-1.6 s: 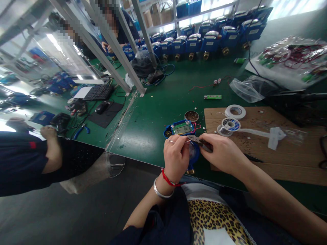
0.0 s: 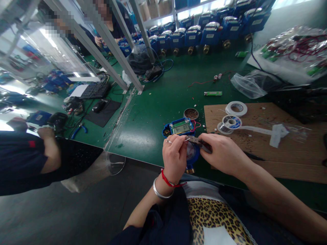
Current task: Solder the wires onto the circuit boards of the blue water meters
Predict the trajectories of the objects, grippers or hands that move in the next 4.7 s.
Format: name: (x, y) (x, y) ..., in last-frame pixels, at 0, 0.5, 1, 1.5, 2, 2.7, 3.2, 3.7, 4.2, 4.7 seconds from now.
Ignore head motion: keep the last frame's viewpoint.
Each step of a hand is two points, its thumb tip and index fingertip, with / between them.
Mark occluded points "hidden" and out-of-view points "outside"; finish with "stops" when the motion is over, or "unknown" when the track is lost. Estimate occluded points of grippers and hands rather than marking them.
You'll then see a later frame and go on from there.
small wire cutters: (201, 144) (202, 144) (281, 106) (209, 141) (202, 143) (209, 137) (212, 134) hidden hidden hidden
thin water meter lead wires: (186, 139) (187, 139) (188, 136) (189, 137) (189, 138) (189, 136) (185, 137) (180, 140) stops
left hand: (186, 141)/(190, 141) (186, 140)/(190, 144) (186, 139)/(189, 141) (188, 139)/(190, 141) (188, 141)/(190, 144) (187, 139)/(189, 144) (185, 139)/(188, 139) (175, 141)/(177, 141) (177, 143)/(177, 140) (177, 143)/(176, 143)
right hand: (203, 147)/(201, 148) (202, 148)/(200, 147) (250, 115)/(252, 112) (210, 144)/(207, 143) (204, 147)/(205, 149) unknown

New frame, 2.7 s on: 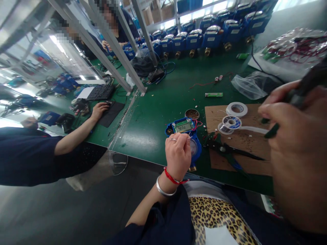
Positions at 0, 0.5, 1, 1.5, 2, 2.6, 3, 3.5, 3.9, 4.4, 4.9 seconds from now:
clear plastic bag of black tubing: (251, 86) (251, 86) (251, 86) (251, 86) (253, 82) (242, 85) (236, 81) (235, 83) (231, 86) stops
thin water meter lead wires: (189, 135) (186, 136) (180, 139) (181, 138) (179, 139) (179, 137) (180, 139) (180, 138) (179, 138) (182, 139) (182, 139)
left hand: (187, 139)/(189, 143) (185, 138)/(188, 138) (176, 140)/(177, 140) (178, 142)/(178, 140) (178, 142)/(177, 142) (179, 143)/(178, 143) (180, 143)/(179, 144) (179, 142)/(179, 143) (178, 141)/(178, 142) (180, 143)/(180, 144) (180, 143)/(180, 144)

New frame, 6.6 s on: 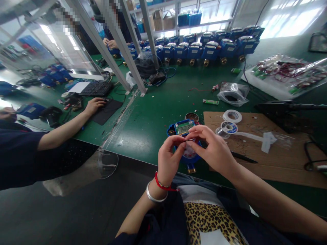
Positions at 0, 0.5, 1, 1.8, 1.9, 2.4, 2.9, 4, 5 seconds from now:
round tin of brown flux: (192, 118) (192, 118) (192, 118) (210, 107) (216, 108) (201, 133) (197, 138) (198, 117) (198, 117)
left hand: (186, 144)/(185, 140) (186, 145)/(188, 139) (183, 141)/(184, 142) (183, 138)/(184, 139) (183, 137)/(183, 138) (185, 136)/(184, 139) (188, 137)/(189, 141) (183, 137)/(183, 140) (185, 137)/(184, 139)
right hand: (189, 143)/(189, 133) (190, 140)/(192, 141) (202, 121)/(200, 117) (203, 117)/(213, 93) (207, 120)/(218, 92) (206, 139)/(200, 118) (205, 143)/(195, 126) (207, 123)/(208, 115) (196, 140)/(188, 137)

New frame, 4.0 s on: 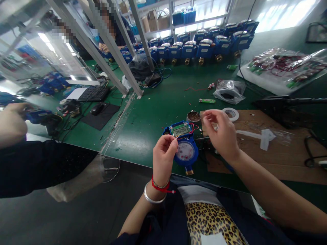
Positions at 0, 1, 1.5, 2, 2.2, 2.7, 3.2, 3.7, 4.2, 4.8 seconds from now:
solder spool with blue label: (218, 133) (218, 133) (218, 133) (218, 133) (240, 126) (245, 125) (239, 125) (231, 127) (228, 127) (227, 127)
right hand: (202, 124)/(202, 116) (190, 142)/(183, 140) (225, 139)/(222, 130) (224, 122)/(225, 123) (224, 122)/(224, 124) (235, 117)/(234, 118) (232, 119)/(234, 116) (230, 124)/(228, 125) (229, 132)/(231, 132) (235, 135)/(233, 135)

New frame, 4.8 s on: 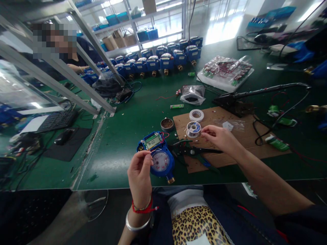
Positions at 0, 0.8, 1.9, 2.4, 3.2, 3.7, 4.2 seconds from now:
black soldering iron: (248, 93) (248, 93) (270, 89) (256, 84) (264, 92) (305, 101) (279, 130)
right hand: (202, 134)/(201, 134) (242, 108)/(246, 106) (261, 89)/(259, 91) (239, 89)/(240, 91) (250, 92)/(250, 96) (279, 100)/(284, 99) (254, 125)/(258, 121)

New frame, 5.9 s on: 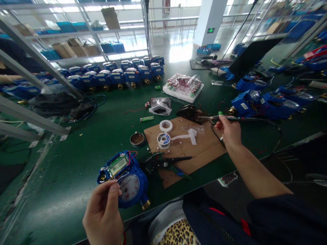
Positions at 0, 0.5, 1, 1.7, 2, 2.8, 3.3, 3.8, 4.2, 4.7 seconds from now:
black soldering iron: (230, 118) (233, 121) (227, 126) (236, 120) (233, 118) (236, 123) (202, 137) (198, 137) (198, 137) hidden
right hand: (220, 117)/(221, 118) (229, 118)/(229, 121) (214, 126)/(213, 121) (229, 121)/(229, 118) (227, 114)/(227, 118) (230, 120)/(232, 122) (187, 139)/(188, 133) (181, 140)/(183, 135) (181, 140)/(182, 136) unknown

